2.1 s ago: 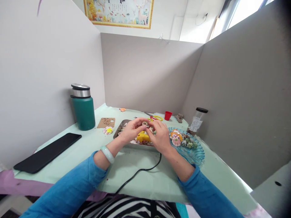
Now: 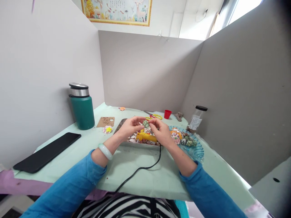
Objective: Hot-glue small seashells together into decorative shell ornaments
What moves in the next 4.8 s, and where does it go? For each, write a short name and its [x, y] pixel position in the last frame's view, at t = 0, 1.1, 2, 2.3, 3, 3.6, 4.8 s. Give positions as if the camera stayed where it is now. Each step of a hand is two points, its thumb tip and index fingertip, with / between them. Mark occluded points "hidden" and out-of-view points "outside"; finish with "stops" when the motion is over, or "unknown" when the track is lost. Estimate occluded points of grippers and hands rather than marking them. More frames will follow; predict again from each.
green and white shell ornament: [145, 124] [146, 124] [147, 123] [148, 124] [147, 124] [183, 125] [187, 133]
left hand: [146, 127]/[147, 120] [146, 122]/[146, 129] [145, 124]/[147, 122] [147, 126]/[147, 122] [146, 123]/[146, 125] [147, 125]/[146, 127] [148, 127]/[146, 130]
right hand: [151, 124]/[149, 124] [146, 127]/[145, 121] [148, 126]/[147, 121] [148, 127]/[147, 121] [147, 128]/[146, 121] [183, 125]/[183, 124] [187, 132]/[186, 133]

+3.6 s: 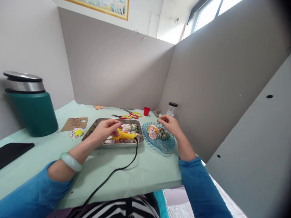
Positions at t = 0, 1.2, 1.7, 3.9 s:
green and white shell ornament: [159, 121] [163, 128] [161, 131] hidden
left hand: [123, 124]/[122, 126] [123, 126]/[122, 130] [123, 126]/[122, 130] [124, 110]/[124, 114]
right hand: [159, 121]/[159, 120] [162, 127]/[162, 128] [161, 130]/[160, 131] [91, 155]/[87, 151]

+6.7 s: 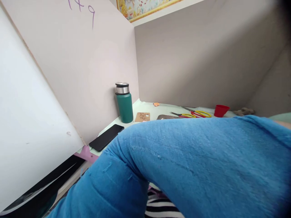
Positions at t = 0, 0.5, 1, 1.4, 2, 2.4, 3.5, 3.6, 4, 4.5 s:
yellow hot glue gun: [191, 130] [191, 130] [191, 130] [191, 130] [193, 129] [215, 116] [208, 117] [209, 117] [209, 118] [206, 119]

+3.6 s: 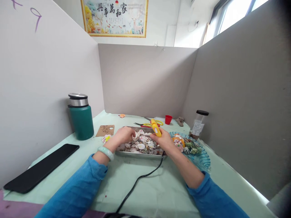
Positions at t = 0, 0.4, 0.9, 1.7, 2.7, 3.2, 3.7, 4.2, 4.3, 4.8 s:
small white seashell: hidden hidden hidden hidden hidden hidden [148, 134] [146, 132] [143, 129] [138, 125]
left hand: [130, 137]/[134, 138] [130, 139]/[133, 140] [129, 138]/[132, 138] [141, 147]/[144, 144] [138, 137]/[140, 137] [138, 136]/[138, 137] [149, 136]/[149, 135] [146, 133]/[145, 133] [144, 130]/[143, 130] [138, 125]/[138, 125]
right hand: [151, 136]/[152, 131] [151, 135]/[152, 132] [154, 137]/[153, 132] [155, 134]/[156, 128] [155, 133]/[156, 128] [152, 134]/[152, 130] [151, 134]/[152, 128] [151, 131]/[151, 127] [152, 131]/[150, 128] [148, 136]/[147, 135]

